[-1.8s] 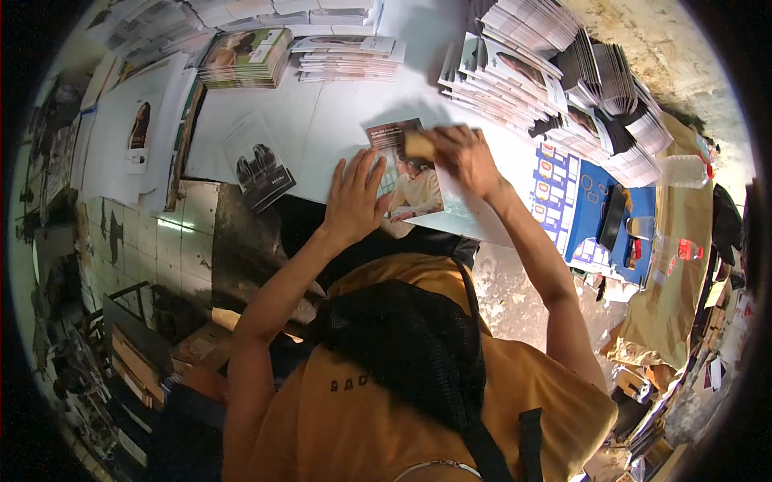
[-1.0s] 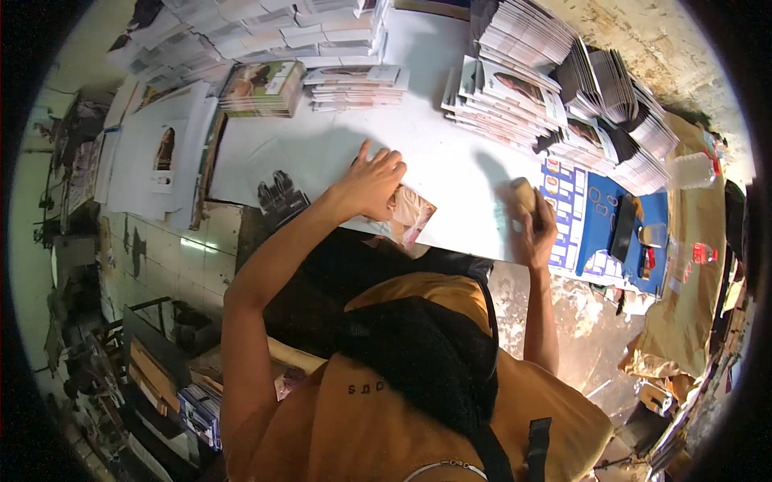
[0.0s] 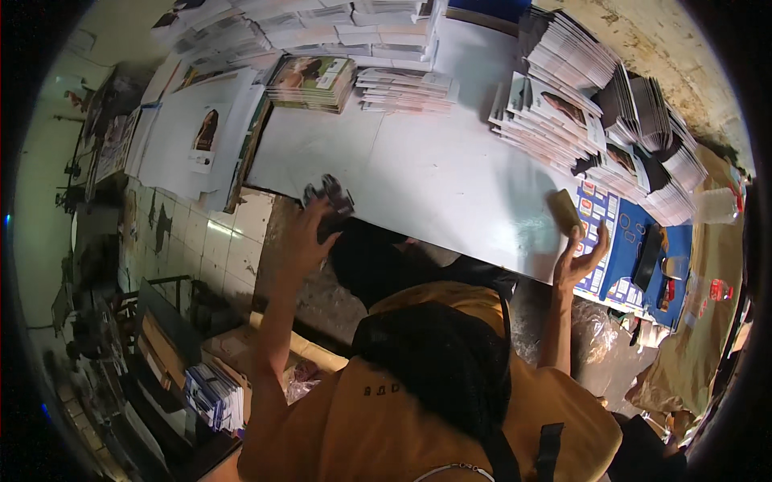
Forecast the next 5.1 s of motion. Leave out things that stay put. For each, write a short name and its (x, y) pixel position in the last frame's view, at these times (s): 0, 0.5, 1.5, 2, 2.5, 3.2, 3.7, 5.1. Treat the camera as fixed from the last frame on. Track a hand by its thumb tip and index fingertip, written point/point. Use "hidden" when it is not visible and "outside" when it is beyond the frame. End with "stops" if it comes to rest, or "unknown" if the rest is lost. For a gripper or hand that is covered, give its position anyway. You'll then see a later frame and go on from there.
folded printed brochure: (326, 193) (338, 195) (419, 207) (411, 197) (462, 190) (438, 183) stops
left hand: (336, 228)/(328, 201) (357, 235)/(356, 198) (431, 209)/(427, 171) (396, 220)/(410, 188) (464, 247)/(469, 193) (416, 191)/(412, 164) (416, 195)/(415, 168) (418, 200)/(417, 172)
right hand: (577, 225)/(602, 218) (455, 221)/(458, 178) (425, 252)/(433, 234) (485, 180)/(469, 183) (509, 168)/(504, 167) (451, 188)/(464, 156) (438, 190)/(447, 159) (498, 191)/(524, 160)

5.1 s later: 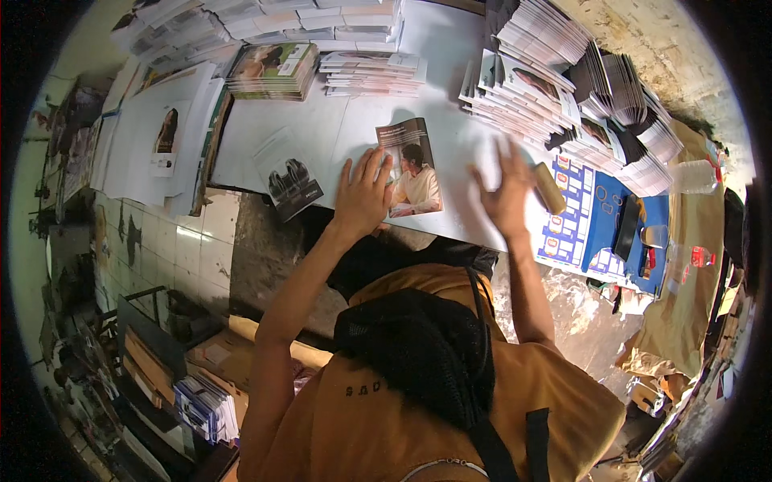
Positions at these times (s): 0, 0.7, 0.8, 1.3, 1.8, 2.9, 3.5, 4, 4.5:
wooden block: (548, 188) (426, 117) (426, 117) (498, 184) (520, 186) (520, 192) stops
folded printed brochure: (409, 167) (410, 170) (409, 170) (405, 169) (376, 69) (370, 60) stops
folded printed brochure: (287, 177) (287, 177) (287, 177) (287, 177) (287, 177) (341, 195) (379, 202) (369, 197) (415, 173)
left hand: (389, 183)/(386, 155) (390, 183)/(386, 156) (389, 183)/(385, 156) (409, 190)/(432, 150) (336, 88)/(348, 78) (306, 173)/(306, 168) (388, 197)/(376, 158) (329, 197)/(357, 161) (414, 220)/(410, 162)
right hand: (472, 169)/(498, 136) (435, 128)/(428, 101) (435, 127)/(426, 101) (501, 192)/(507, 169) (522, 194)/(531, 173) (494, 208)/(512, 168) (390, 246)/(391, 220) (407, 195)/(398, 196) (456, 152)/(456, 137)

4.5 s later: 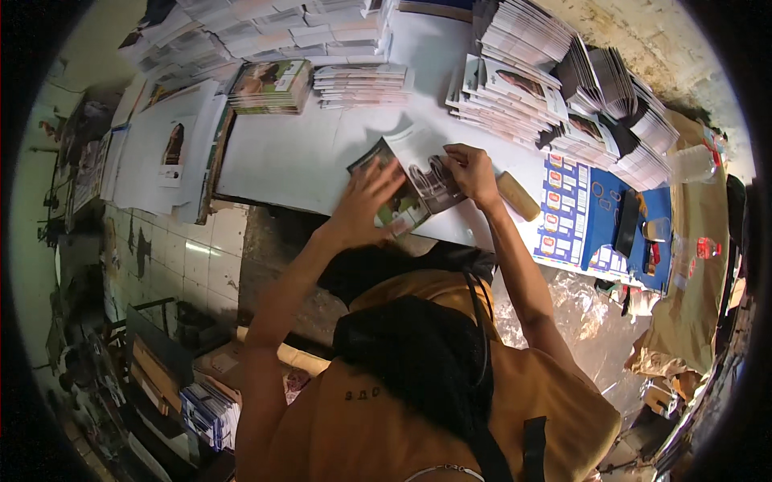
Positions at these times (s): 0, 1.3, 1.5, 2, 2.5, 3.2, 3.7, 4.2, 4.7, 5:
wooden block: (517, 195) (517, 195) (517, 195) (517, 195) (517, 195) (463, 188) (397, 146) (477, 181) (501, 180) (495, 178)
folded printed brochure: (407, 180) (383, 181) (384, 181) (383, 182) (383, 182) (388, 180) (388, 183) (384, 180) (354, 74) (358, 81)
left hand: (407, 225)/(400, 169) (372, 189)/(358, 162) (372, 189)/(357, 160) (370, 189)/(358, 160) (373, 194)/(362, 164) (372, 195)/(361, 164) (371, 196)/(360, 166) (392, 211)/(404, 164) (324, 94)/(333, 81) (343, 109)/(355, 93)
right hand: (445, 157)/(445, 142) (388, 198)/(389, 162) (386, 197)/(388, 163) unknown

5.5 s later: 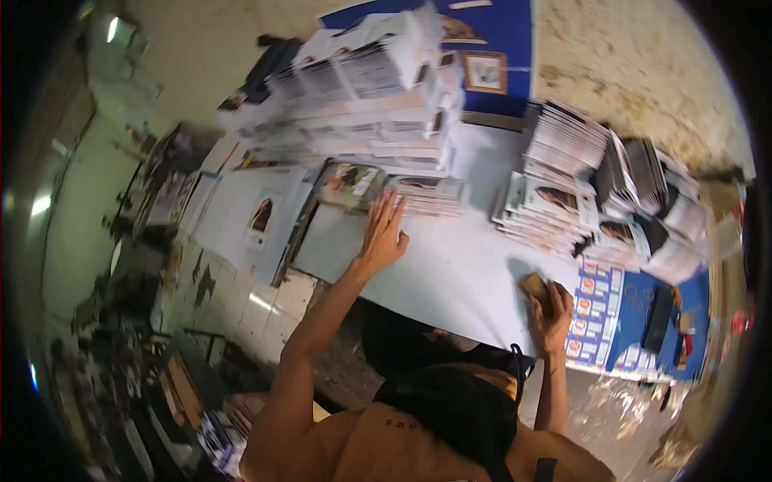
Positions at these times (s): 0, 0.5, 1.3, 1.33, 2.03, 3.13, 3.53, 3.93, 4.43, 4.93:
folded white brochure with woman's portrait: (262, 219) (262, 219) (264, 216) (258, 214) (225, 202) (364, 175) (394, 152) (421, 182) (425, 186) (425, 186)
left hand: (398, 228)/(402, 197) (267, 232)/(254, 226) (280, 228)/(253, 215) (275, 225)/(249, 213) (205, 215)/(232, 182) (350, 181)/(349, 171) (388, 159)/(388, 159) (425, 178)/(422, 192) (397, 195)/(379, 194) (355, 182)/(331, 170)
right hand: (536, 301)/(550, 279) (545, 298)/(569, 276) (555, 294)/(572, 277) (555, 294)/(571, 276) (559, 299)/(575, 281) (563, 302)/(579, 283) (564, 301)/(581, 283) (563, 301)/(580, 283) (569, 302)/(581, 285) (573, 301)/(585, 287)

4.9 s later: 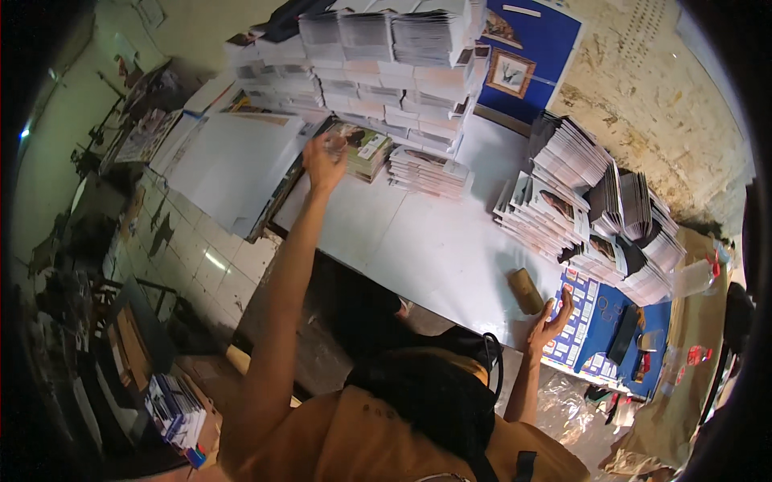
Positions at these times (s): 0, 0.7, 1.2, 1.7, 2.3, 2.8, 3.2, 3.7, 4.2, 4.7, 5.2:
small bunch of brochures: (358, 140) (356, 139) (316, 125) (323, 202) (336, 209) stops
folded printed brochure: hidden hidden hidden hidden hidden (399, 246) (388, 262) (415, 273) (415, 277) (438, 268) (445, 251)
left hand: (347, 147)/(325, 131) (357, 153)/(351, 137) (297, 101)/(299, 110) (304, 162)/(310, 173) (323, 205)/(289, 178) (394, 260)/(398, 255) (382, 256)/(386, 229) (408, 258)/(424, 236) (408, 257)/(428, 239) (420, 318)/(445, 265) (451, 276)/(453, 246)
right hand: (552, 297)/(564, 286) (551, 297)/(562, 285) (550, 295)/(561, 282) (549, 294)/(561, 281) (550, 295)/(561, 282) (452, 290)/(462, 250) (418, 303)/(412, 279) (422, 301)/(428, 298) (427, 289)/(426, 294) (475, 252)/(473, 243) (492, 238)/(480, 239)

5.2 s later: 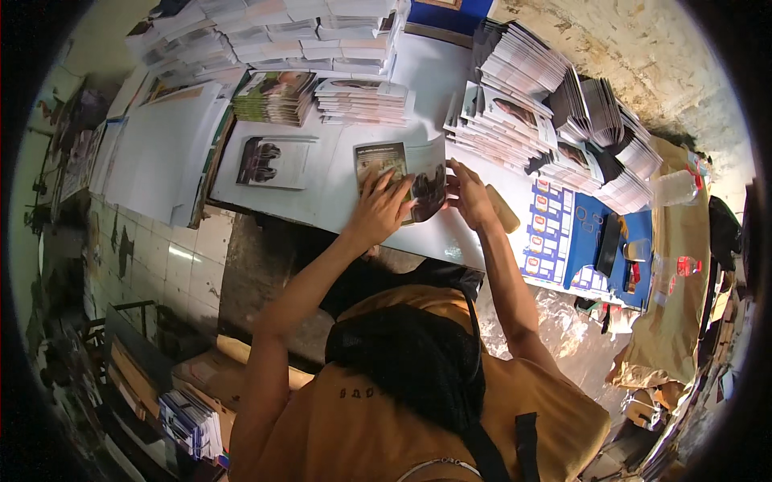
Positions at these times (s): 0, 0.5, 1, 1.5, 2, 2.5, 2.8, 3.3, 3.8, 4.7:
wooden block: (503, 210) (503, 210) (503, 210) (503, 210) (503, 210) (503, 210) (503, 210) (492, 202) (392, 141) (488, 206)
folded printed brochure: (402, 181) (384, 181) (379, 186) (380, 187) (380, 187) (380, 188) (380, 187) (384, 185) (385, 187) (375, 169)
left hand: (413, 207)/(410, 174) (373, 183)/(363, 156) (362, 196)/(356, 170) (363, 196)/(357, 169) (361, 197)/(361, 173) (362, 197)/(365, 175) (363, 198)/(365, 175) (365, 200)/(364, 176) (364, 200)/(365, 176) (354, 163)/(360, 150)
right hand: (451, 159)/(438, 162) (390, 187)/(397, 153) (376, 195)/(383, 160) (375, 196)/(381, 162) (374, 195)/(381, 162) (374, 195)/(382, 162) (375, 194)/(382, 162) (490, 214)/(501, 184) (405, 148)/(394, 125) (488, 215)/(497, 192)

